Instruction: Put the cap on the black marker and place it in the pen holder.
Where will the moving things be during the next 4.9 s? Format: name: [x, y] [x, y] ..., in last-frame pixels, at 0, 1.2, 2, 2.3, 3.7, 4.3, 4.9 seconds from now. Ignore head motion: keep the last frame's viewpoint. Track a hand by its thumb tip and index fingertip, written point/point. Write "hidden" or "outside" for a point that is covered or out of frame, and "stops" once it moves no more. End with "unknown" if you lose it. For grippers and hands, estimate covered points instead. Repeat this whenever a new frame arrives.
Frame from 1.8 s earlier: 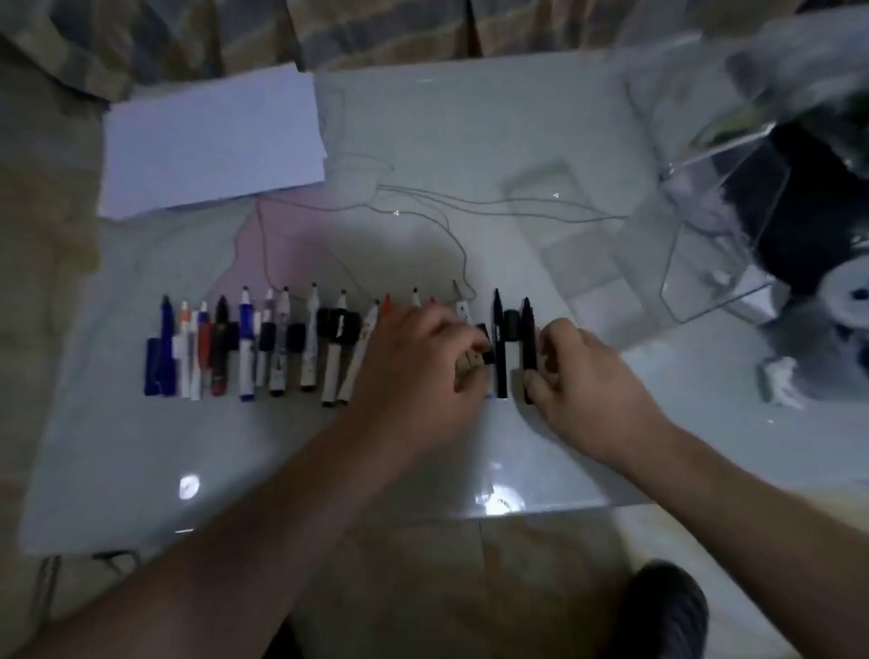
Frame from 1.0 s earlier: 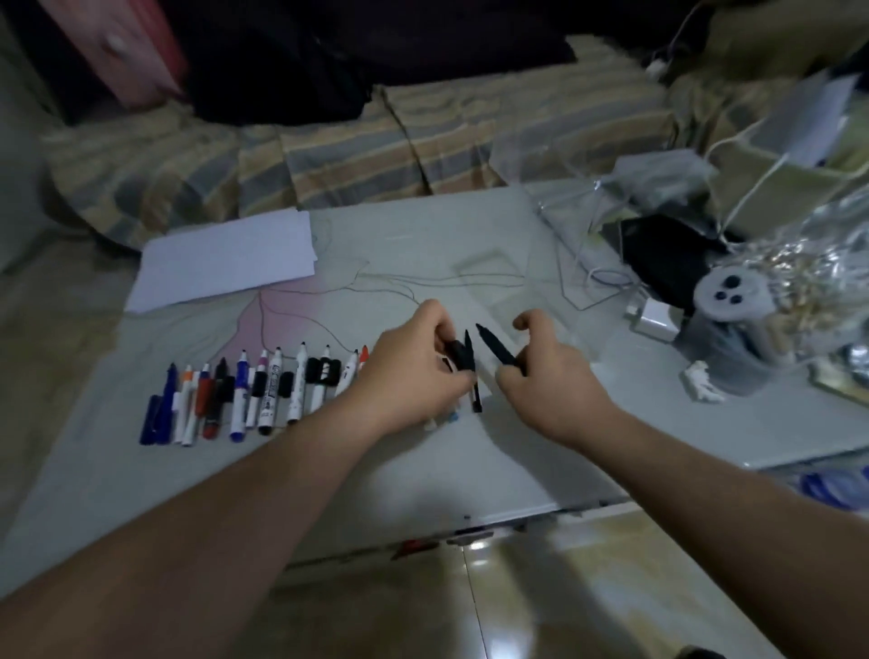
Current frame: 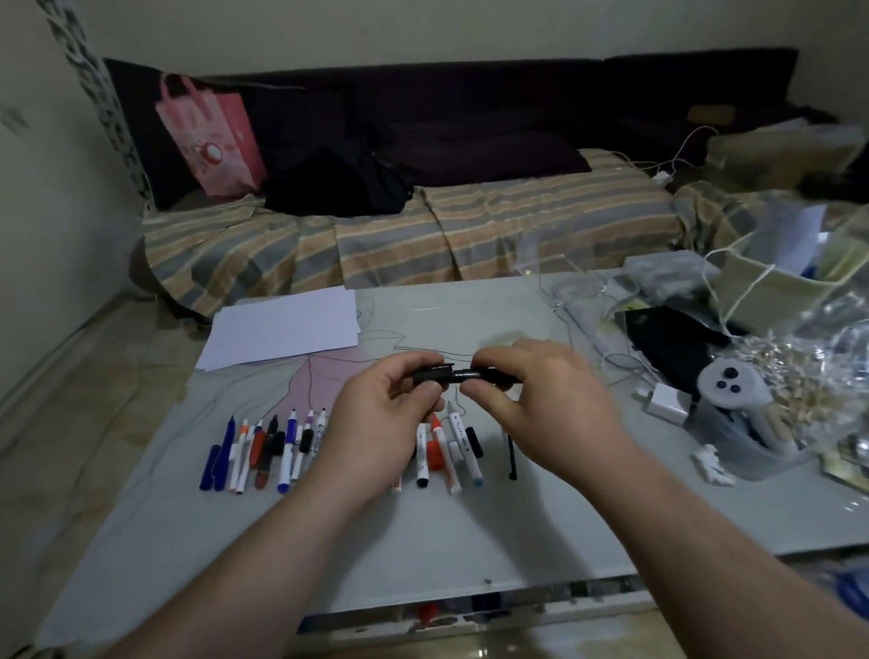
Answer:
thick black marker: [489, 376] [398, 394] [592, 409] [585, 412] stops
black marker cap: [432, 374] [349, 393] [605, 375] [575, 387] stops
thin black marker: [512, 454] [512, 454] [512, 454] [512, 454] [468, 381] [461, 385] [613, 361]
slim black cap: [474, 442] [474, 442] [474, 442] [471, 438] [424, 378] [423, 382] [632, 323]
left hand: [428, 384]/[442, 356] [384, 388]/[392, 379] [463, 423]/[485, 420] [471, 431]/[479, 415] [417, 379]/[430, 370] [436, 385]/[443, 377] [510, 421]/[531, 399]
right hand: [464, 381]/[472, 370] [386, 397]/[398, 399] [587, 384]/[598, 367] [595, 375]/[595, 366] [473, 383]/[466, 370] [456, 385]/[451, 377] [622, 348]/[633, 316]

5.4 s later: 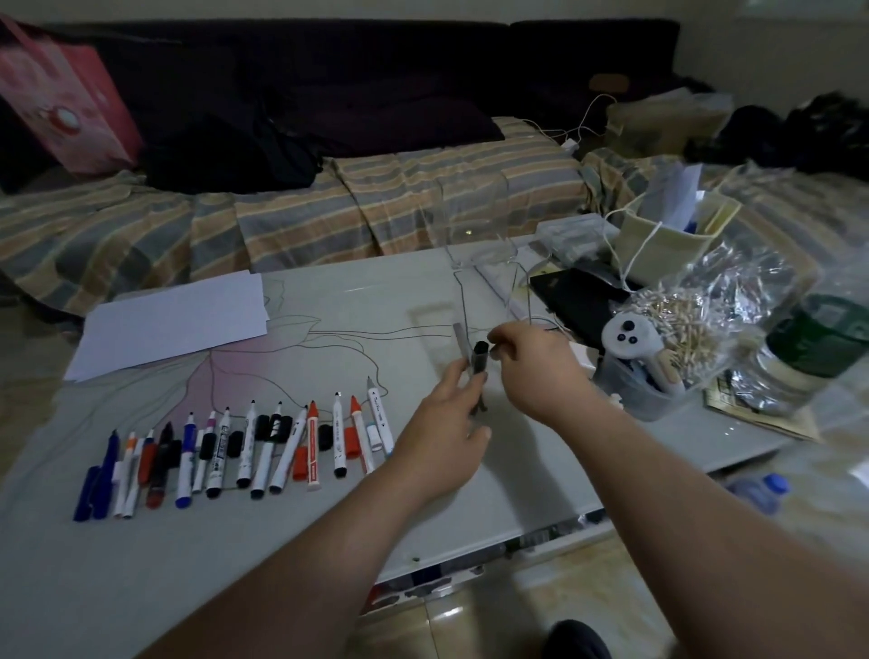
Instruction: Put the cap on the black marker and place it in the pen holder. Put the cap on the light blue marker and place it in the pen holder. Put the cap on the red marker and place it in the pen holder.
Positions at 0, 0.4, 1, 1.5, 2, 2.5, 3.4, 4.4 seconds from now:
light blue marker: [380, 416] [380, 416] [396, 401] [389, 356] [366, 374] [361, 375] [492, 367] [483, 364]
white marker cap: [373, 438] [374, 437] [374, 436] [360, 390] [329, 374] [340, 374] hidden hidden
red marker with white barrel: [361, 435] [361, 435] [361, 435] [361, 435] [361, 435] [361, 435] [361, 435] [400, 387]
left hand: [488, 423]/[485, 364] [362, 397]/[393, 384] [382, 443]/[375, 422] [375, 393]/[368, 393] [337, 380]/[347, 368] [348, 373]/[360, 368] [381, 402]/[409, 392] [365, 380]/[363, 399]
right hand: [509, 346]/[491, 336] [432, 356]/[415, 346] [427, 422]/[425, 414] [402, 358]/[409, 359] [385, 374]/[409, 384] [375, 378]/[395, 388] [496, 331]/[495, 325] [432, 410]/[424, 391]

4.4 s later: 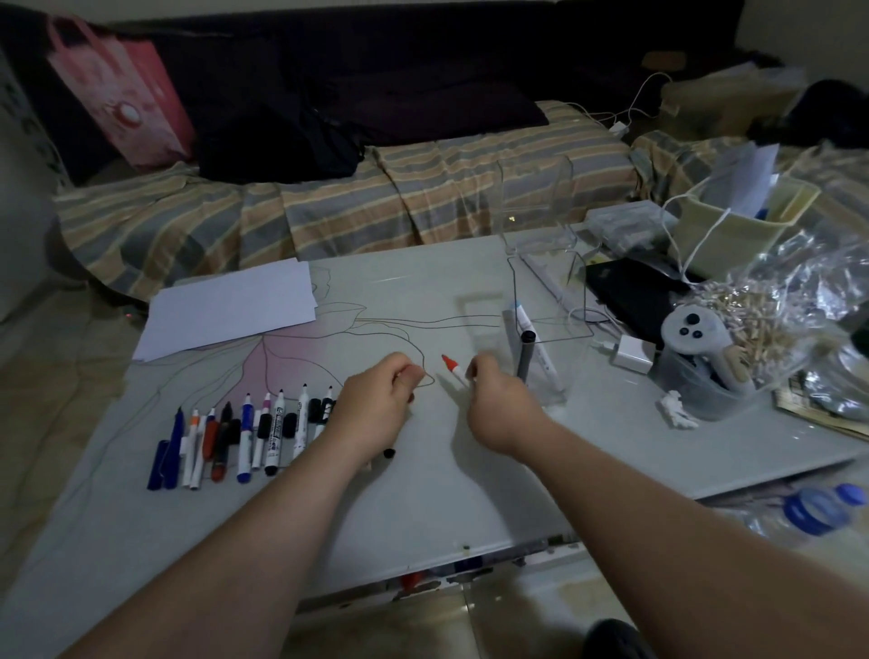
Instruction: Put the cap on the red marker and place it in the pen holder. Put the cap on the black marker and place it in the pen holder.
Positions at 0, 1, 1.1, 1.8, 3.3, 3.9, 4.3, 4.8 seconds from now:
red marker with white barrel: [460, 375] [423, 346] [424, 338] [452, 310] [514, 342] stops
red marker cap: hidden [398, 354] [400, 346] [432, 303] [519, 325] stops
white marker with black tip: [381, 429] [381, 429] [381, 429] hidden [399, 401] [454, 373] [440, 367] [437, 367]
black marker cap: hidden hidden hidden hidden [375, 416] [401, 405] [389, 384] [373, 357]
left hand: [418, 368]/[415, 386] [403, 352]/[410, 327] [399, 344]/[399, 338] [440, 323]/[441, 300] [377, 418]/[370, 407] [405, 422]/[409, 405] [397, 400]/[396, 380] [371, 367]/[373, 352]
right hand: [483, 400]/[474, 381] [423, 356]/[425, 351] [424, 350]/[430, 351] [453, 320]/[441, 302] [402, 435]/[410, 433] [456, 377]/[462, 391] [441, 361]/[451, 371] [440, 360]/[450, 372]

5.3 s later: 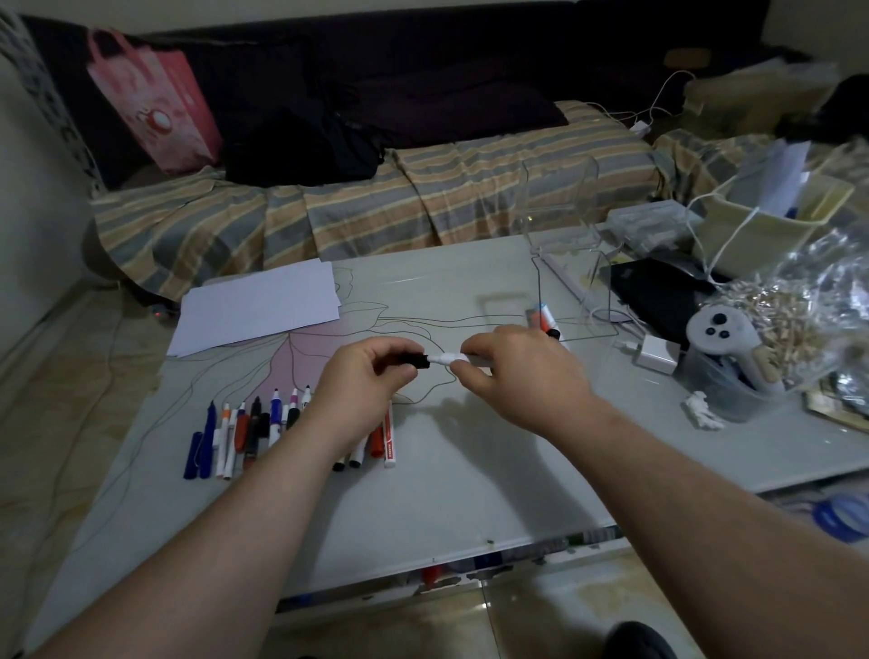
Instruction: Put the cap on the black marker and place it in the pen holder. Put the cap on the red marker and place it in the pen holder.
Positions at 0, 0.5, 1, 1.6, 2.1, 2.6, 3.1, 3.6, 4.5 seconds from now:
white marker with black tip: [458, 359] [445, 356] [546, 279] [559, 361] [554, 362] [554, 362] hidden hidden hidden
black marker cap: [414, 360] [420, 354] [530, 247] [555, 327] [546, 323] stops
red marker with white barrel: [388, 435] [388, 435] [388, 435] [388, 435] [388, 435] [414, 405] [484, 382] [461, 372] [438, 356]
red marker cap: [377, 443] [377, 443] [377, 443] [377, 443] [377, 443] [388, 443] [414, 437] [403, 375] [419, 355]
left hand: [410, 367]/[421, 350] [423, 358]/[438, 350] [490, 318]/[487, 304] [498, 391]/[514, 379] [351, 389]/[365, 379] [397, 456]/[398, 436] [411, 449]/[424, 435] [390, 380]/[410, 377] [419, 349]/[427, 356]
right hand: [456, 356]/[464, 359] [442, 363]/[449, 358] [534, 275]/[536, 268] [603, 344]/[557, 310] [410, 419]/[400, 414] [416, 446]/[429, 430] [508, 408]/[498, 393] [459, 367]/[462, 364] [429, 360]/[452, 370]

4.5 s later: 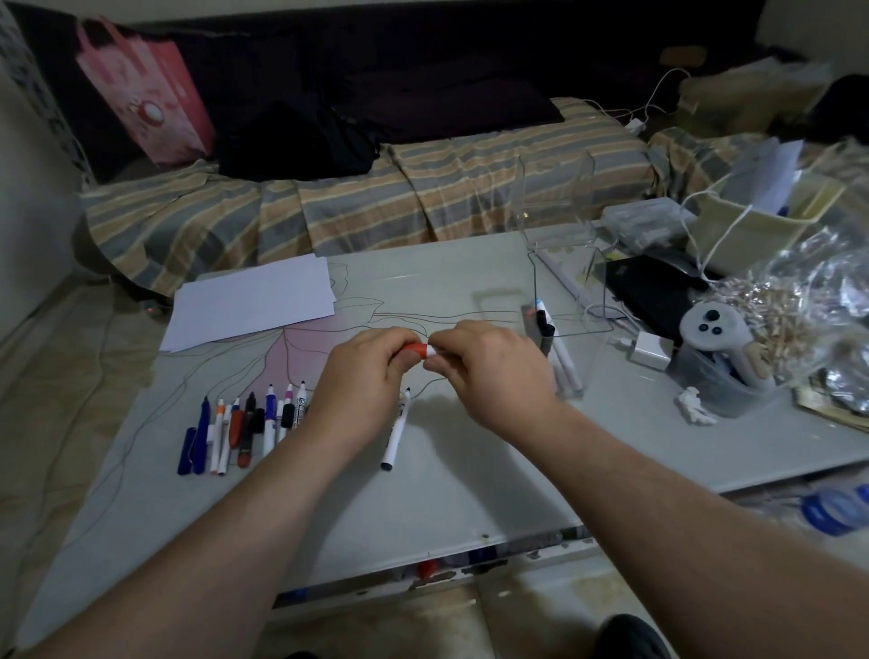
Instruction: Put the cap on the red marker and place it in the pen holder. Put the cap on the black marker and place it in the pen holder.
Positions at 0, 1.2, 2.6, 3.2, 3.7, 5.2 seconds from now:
red marker with white barrel: [434, 351] [547, 346] [550, 358] hidden hidden hidden
red marker cap: [415, 351] [540, 317] [539, 326] stops
white marker with black tip: [396, 432] [396, 432] [442, 403] [462, 377] [433, 350] [598, 290]
black marker cap: hidden hidden [404, 419] [402, 384] [392, 362] [568, 263]
left hand: [415, 345]/[424, 352] [421, 385]/[441, 383] [397, 430]/[415, 403] [407, 392]/[413, 380] [386, 368]/[407, 360] [505, 355]/[510, 341]
right hand: [425, 356]/[449, 365] [557, 307]/[539, 288] [446, 423]/[453, 415] [472, 395]/[484, 376] [434, 353]/[439, 345] [570, 279]/[572, 273]

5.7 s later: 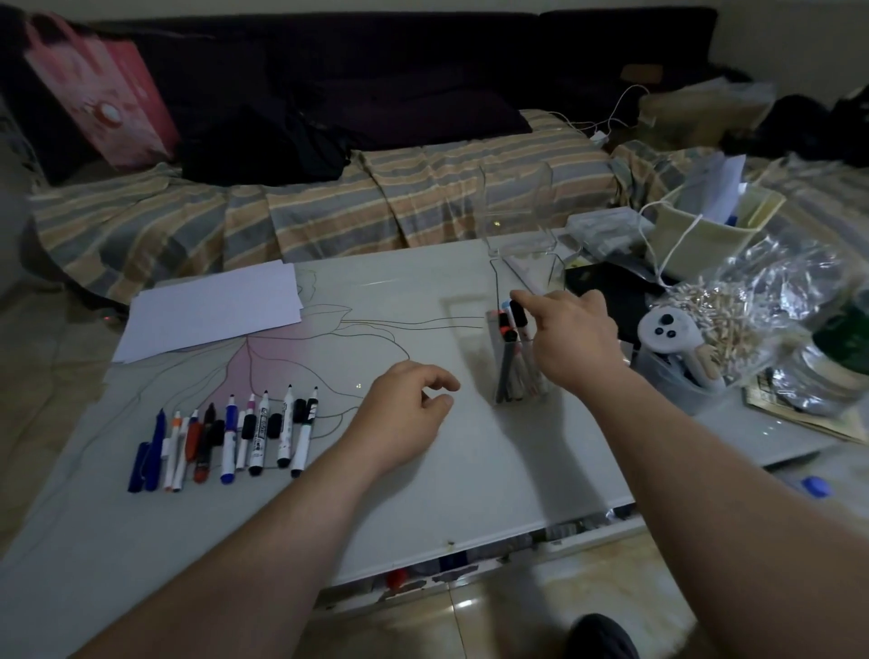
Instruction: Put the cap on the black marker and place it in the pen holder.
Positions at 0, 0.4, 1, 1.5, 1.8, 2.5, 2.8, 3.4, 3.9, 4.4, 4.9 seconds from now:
black and white marker: [306, 432] [306, 432] [306, 432] [343, 427] [400, 430] [441, 393] [429, 376] [411, 376] [393, 373] [417, 361] [546, 320]
black marker cap: [300, 410] [300, 410] [300, 410] [318, 415] [341, 424] [362, 386] [368, 387] [361, 376] [369, 374] [385, 336] [542, 285]
left hand: [447, 394]/[460, 385] [369, 394]/[384, 391] [281, 409]/[297, 385] [322, 419]/[305, 394] [343, 437]/[346, 425] [380, 393]/[387, 374] [369, 396]/[363, 381] [359, 384]/[380, 368] [371, 372]/[378, 368] [416, 330]/[407, 356] [498, 388]/[505, 340]
right hand: [546, 321]/[518, 285] [502, 306]/[497, 280] [301, 461]/[307, 441] [323, 463]/[332, 433] [408, 434]/[401, 425] [449, 399]/[442, 376] [442, 390]/[426, 365] [398, 375]/[398, 376] [386, 376]/[398, 375] [417, 356]/[417, 367] [539, 310]/[549, 258]

